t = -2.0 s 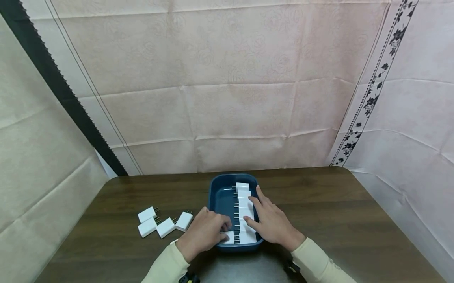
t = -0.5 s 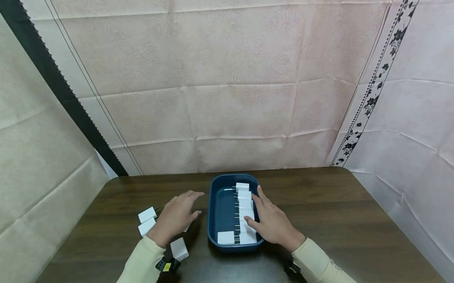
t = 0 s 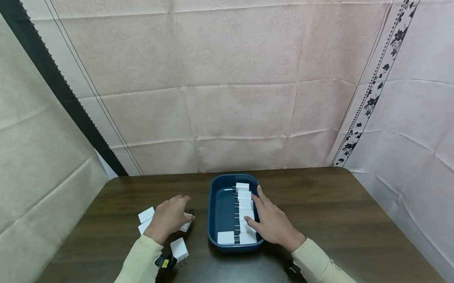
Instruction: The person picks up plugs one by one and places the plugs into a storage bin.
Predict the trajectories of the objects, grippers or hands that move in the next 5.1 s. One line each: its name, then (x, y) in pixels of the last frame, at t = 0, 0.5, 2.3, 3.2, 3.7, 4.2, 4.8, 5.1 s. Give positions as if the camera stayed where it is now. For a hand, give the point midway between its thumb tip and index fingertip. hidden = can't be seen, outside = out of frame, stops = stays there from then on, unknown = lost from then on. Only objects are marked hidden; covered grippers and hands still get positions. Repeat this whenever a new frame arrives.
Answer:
white charger plug: (186, 223) (186, 222) (199, 208) (222, 219) (225, 222) stops
left hand: (190, 210) (189, 216) (203, 204) (227, 216) (228, 221) (228, 223) stops

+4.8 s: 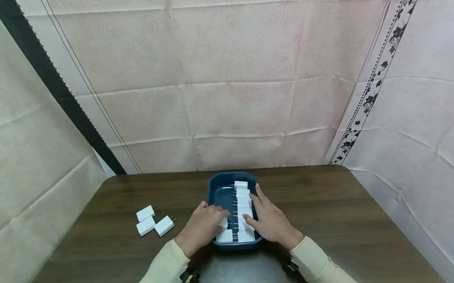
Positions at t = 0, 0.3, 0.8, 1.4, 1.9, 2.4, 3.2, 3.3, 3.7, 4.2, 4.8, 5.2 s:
left hand: (227, 223) (227, 223) (228, 225) (228, 227) (229, 227) (229, 226) (227, 224) (227, 224) (225, 220) (207, 204) (184, 214) (173, 223)

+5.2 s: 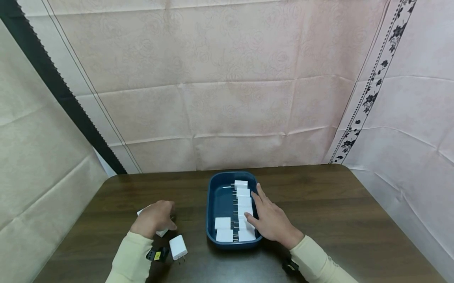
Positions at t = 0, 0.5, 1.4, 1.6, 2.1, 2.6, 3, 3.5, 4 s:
white charger plug: (162, 230) (164, 227) (171, 223) (176, 219) (187, 204) (206, 203) (214, 206) (219, 213) (220, 210)
left hand: (173, 222) (167, 225) (173, 220) (177, 216) (189, 204) (209, 202) (218, 206) (222, 213) (222, 210)

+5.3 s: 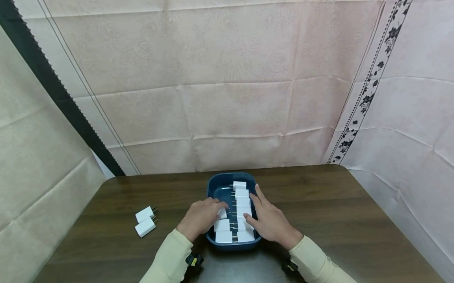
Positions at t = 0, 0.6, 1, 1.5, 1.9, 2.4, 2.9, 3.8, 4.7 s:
white charger plug: (179, 251) (179, 251) (179, 251) (179, 251) (179, 251) (179, 251) (176, 256) (183, 249) (194, 216)
left hand: (223, 214) (220, 213) (219, 207) (206, 206) (197, 218) (185, 242) (182, 250) (187, 240) (195, 215)

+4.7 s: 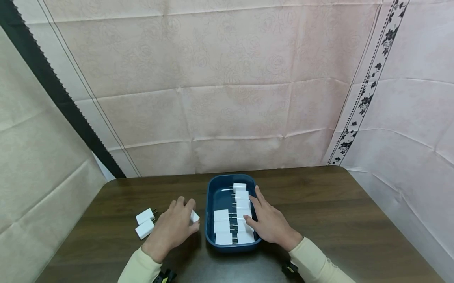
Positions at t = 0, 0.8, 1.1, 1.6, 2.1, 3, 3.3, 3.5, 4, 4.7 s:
white charger plug: (194, 217) (199, 207) (207, 208) (218, 207) (221, 208) (222, 204) stops
left hand: (195, 216) (200, 208) (209, 209) (220, 211) (223, 210) (224, 203) (224, 202) (223, 202) (224, 205) (224, 206)

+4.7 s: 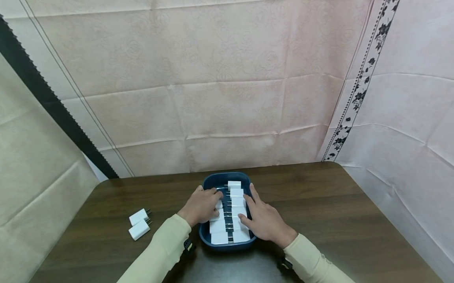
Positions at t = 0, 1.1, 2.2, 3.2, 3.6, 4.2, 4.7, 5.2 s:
left hand: (219, 205) (219, 204) (219, 211) (179, 202) (165, 210) (158, 212) (153, 210) (151, 211)

